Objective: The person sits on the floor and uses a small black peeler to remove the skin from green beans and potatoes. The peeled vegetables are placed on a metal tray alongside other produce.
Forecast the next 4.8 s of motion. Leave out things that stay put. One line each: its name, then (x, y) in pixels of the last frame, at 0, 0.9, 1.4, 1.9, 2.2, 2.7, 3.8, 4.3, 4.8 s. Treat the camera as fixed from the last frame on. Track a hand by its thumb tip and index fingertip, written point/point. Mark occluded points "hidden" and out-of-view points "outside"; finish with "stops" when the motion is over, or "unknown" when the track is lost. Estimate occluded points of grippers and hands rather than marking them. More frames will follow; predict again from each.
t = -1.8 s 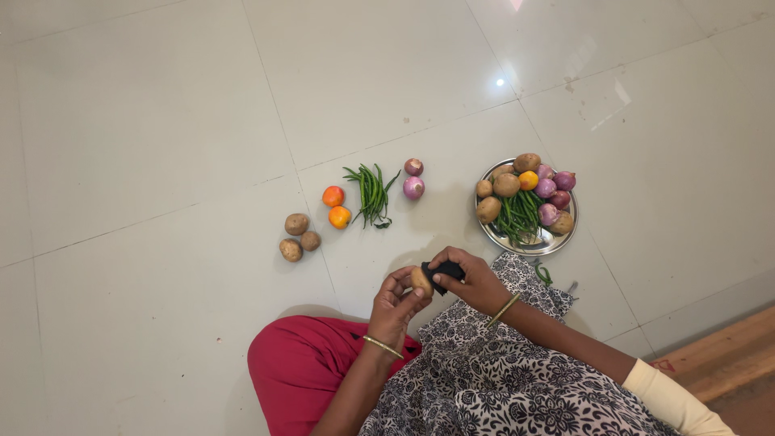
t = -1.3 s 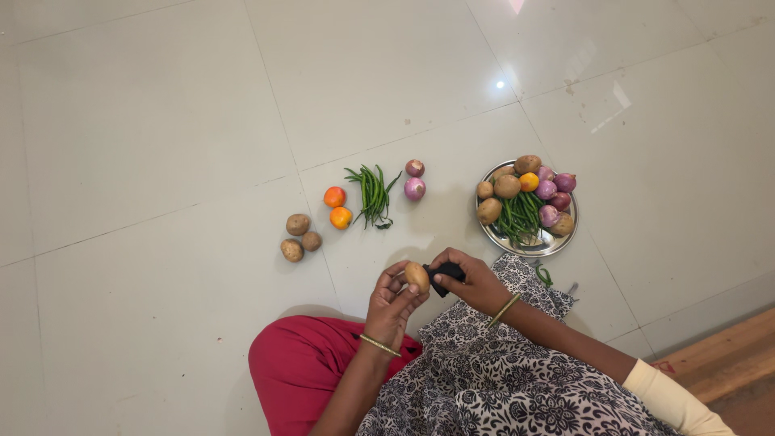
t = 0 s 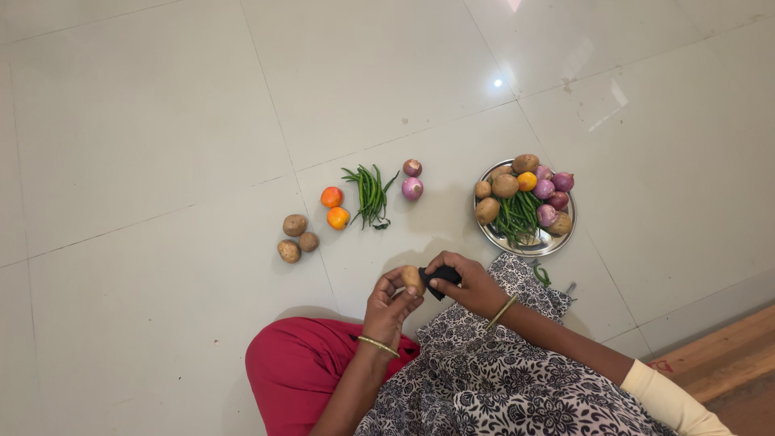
left hand: (413, 289)/(406, 271) (412, 287)/(404, 268) (417, 292)/(410, 272) (413, 289)/(405, 271) (416, 293)/(410, 275) (413, 291)/(406, 269) (416, 285)/(409, 258) (414, 282)/(407, 267) (429, 295)/(418, 275)

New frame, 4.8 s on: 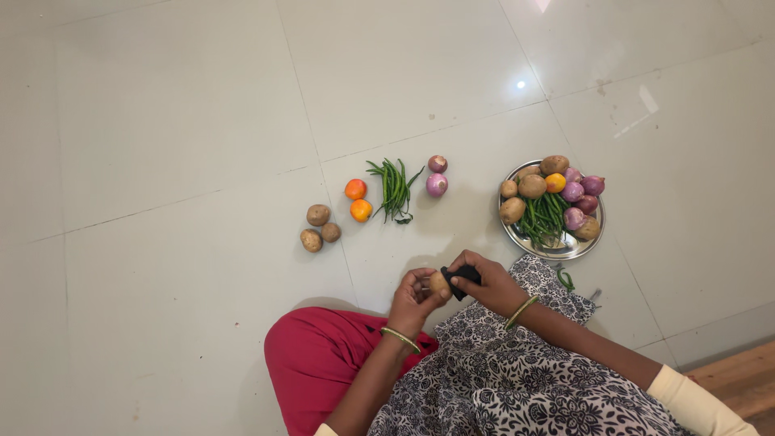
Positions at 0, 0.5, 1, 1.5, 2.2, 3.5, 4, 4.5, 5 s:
light brown potato: (438, 283) (364, 248) (290, 215) (295, 213) (304, 209) stops
small black peeler: (461, 279) (459, 295) (461, 297) (462, 296) (461, 299) (495, 258) hidden hidden hidden
left hand: (446, 292)/(434, 272) (372, 254)/(357, 243) (299, 215)/(279, 209) (303, 214)/(290, 210) (301, 204)/(282, 194) (444, 371)/(444, 356) (431, 358)/(442, 342) (437, 356)/(446, 341) (438, 354)/(446, 339)
right hand: (455, 281)/(454, 272) (452, 300)/(448, 291) (455, 302)/(452, 293) (456, 302)/(453, 293) (454, 305)/(450, 296) (491, 261)/(486, 250) (590, 211)/(593, 204) (544, 223)/(546, 207) (538, 228)/(541, 218)

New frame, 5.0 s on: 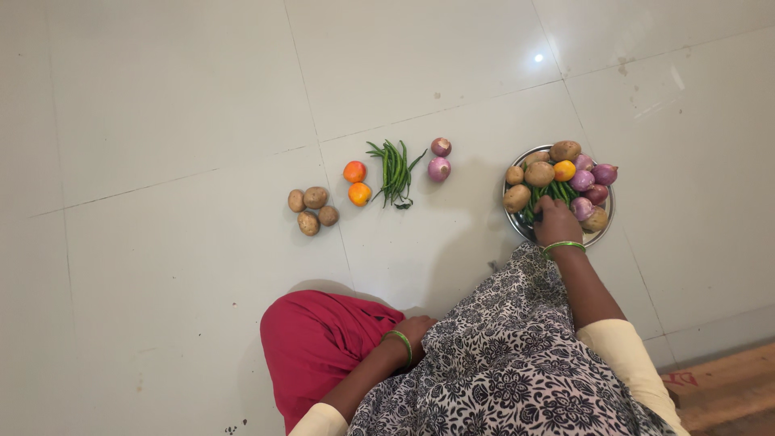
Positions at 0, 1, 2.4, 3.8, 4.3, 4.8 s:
small black peeler: hidden hidden hidden hidden (572, 251) (591, 258)
green bean: hidden hidden hidden (394, 291) (390, 281) (393, 275)
left hand: (430, 344)/(439, 330) (433, 334)/(439, 318) (429, 315)/(430, 308) (391, 278)/(403, 276) stops
right hand: (537, 220)/(540, 210) (554, 228)/(549, 206) (574, 248)/(568, 241) (551, 240)/(550, 224) (566, 250)/(560, 234) (582, 256)/(569, 238)

